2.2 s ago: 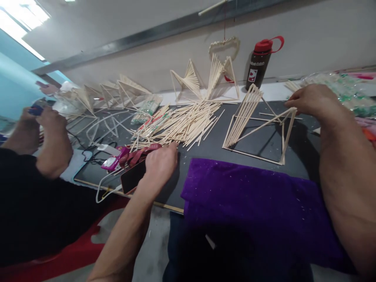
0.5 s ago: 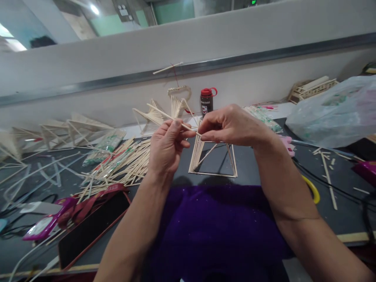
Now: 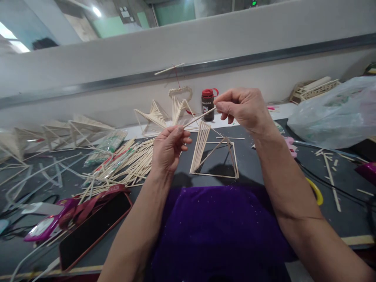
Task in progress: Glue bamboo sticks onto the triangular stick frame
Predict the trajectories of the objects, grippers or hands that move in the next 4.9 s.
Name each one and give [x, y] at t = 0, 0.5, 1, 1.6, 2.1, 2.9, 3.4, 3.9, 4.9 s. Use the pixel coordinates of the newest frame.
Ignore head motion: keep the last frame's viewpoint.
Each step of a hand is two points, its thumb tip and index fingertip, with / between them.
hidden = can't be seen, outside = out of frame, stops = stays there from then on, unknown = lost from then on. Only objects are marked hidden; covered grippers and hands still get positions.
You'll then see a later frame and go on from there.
single bamboo stick: [197, 118] [207, 122] [208, 146] stops
left hand: [185, 127]/[183, 130] [193, 143]/[195, 142] [198, 157]/[200, 153] [200, 163]/[202, 162] [202, 165]/[202, 164] stops
right hand: [217, 106]/[216, 106] [217, 101]/[221, 102] [213, 120]/[216, 119] [210, 125]/[214, 125] [210, 126]/[213, 126] stops

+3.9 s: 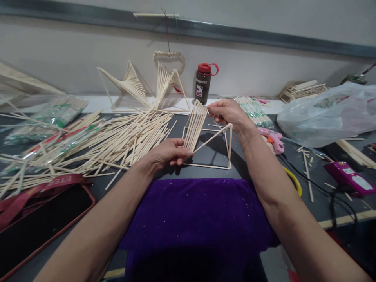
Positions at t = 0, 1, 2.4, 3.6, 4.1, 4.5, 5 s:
single bamboo stick: [199, 132] [200, 133] [200, 133] [198, 139] stops
triangular stick frame: [207, 137] [207, 137] [207, 137] [205, 144] stops
left hand: [194, 154]/[191, 154] [194, 156]/[192, 154] [195, 155]/[193, 155] [189, 162]/[188, 159] stops
right hand: [206, 109]/[207, 111] [208, 112]/[208, 111] [208, 111]/[207, 112] [208, 119]/[209, 118] stops

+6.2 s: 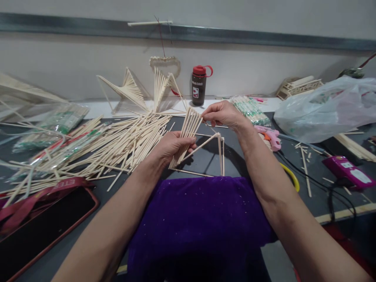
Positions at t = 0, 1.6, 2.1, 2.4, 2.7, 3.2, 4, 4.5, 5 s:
pink hot glue gun: [271, 137] hidden [281, 120] [297, 89] [285, 52] [221, 73] [236, 112] [231, 111] [230, 111]

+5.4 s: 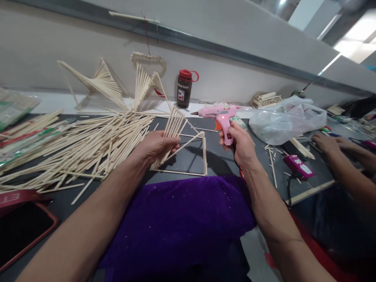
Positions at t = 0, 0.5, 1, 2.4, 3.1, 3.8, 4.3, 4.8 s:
pink hot glue gun: [220, 114] [226, 115] [214, 124] [212, 123] [212, 123] [222, 117] [257, 123] [244, 138]
right hand: [227, 129]/[222, 126] [225, 133]/[222, 125] [214, 140]/[212, 132] [212, 137]/[211, 133] [212, 137]/[212, 134] [222, 132]/[220, 127] [258, 132]/[259, 130] [246, 142]/[250, 141]

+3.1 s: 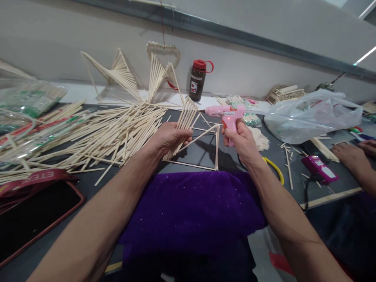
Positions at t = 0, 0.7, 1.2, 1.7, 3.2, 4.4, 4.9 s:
pink hot glue gun: [227, 115] [239, 109] [276, 117] [258, 134] [260, 139] stops
right hand: [225, 131]/[226, 127] [237, 125]/[235, 120] [277, 127]/[277, 125] [260, 138]/[264, 138] [199, 109]/[199, 116] [196, 107]/[197, 115] [196, 106]/[196, 116]

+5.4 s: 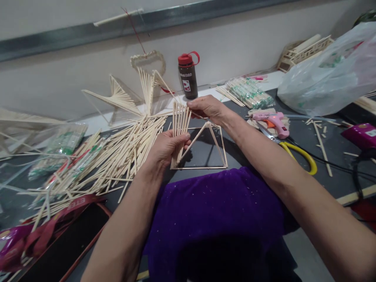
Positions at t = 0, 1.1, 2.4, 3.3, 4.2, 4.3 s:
single bamboo stick: [185, 132] [185, 133] [186, 135] [194, 134] stops
triangular stick frame: [197, 139] [196, 139] [196, 140] [202, 139] [205, 138] [205, 138]
left hand: [192, 137]/[187, 137] [192, 136]/[187, 137] [184, 146]/[188, 147] [199, 153]/[199, 149] [203, 153]/[201, 155] [203, 153]/[201, 155]
right hand: [182, 103]/[188, 113] [189, 108]/[192, 115] [196, 121]/[194, 119] unknown

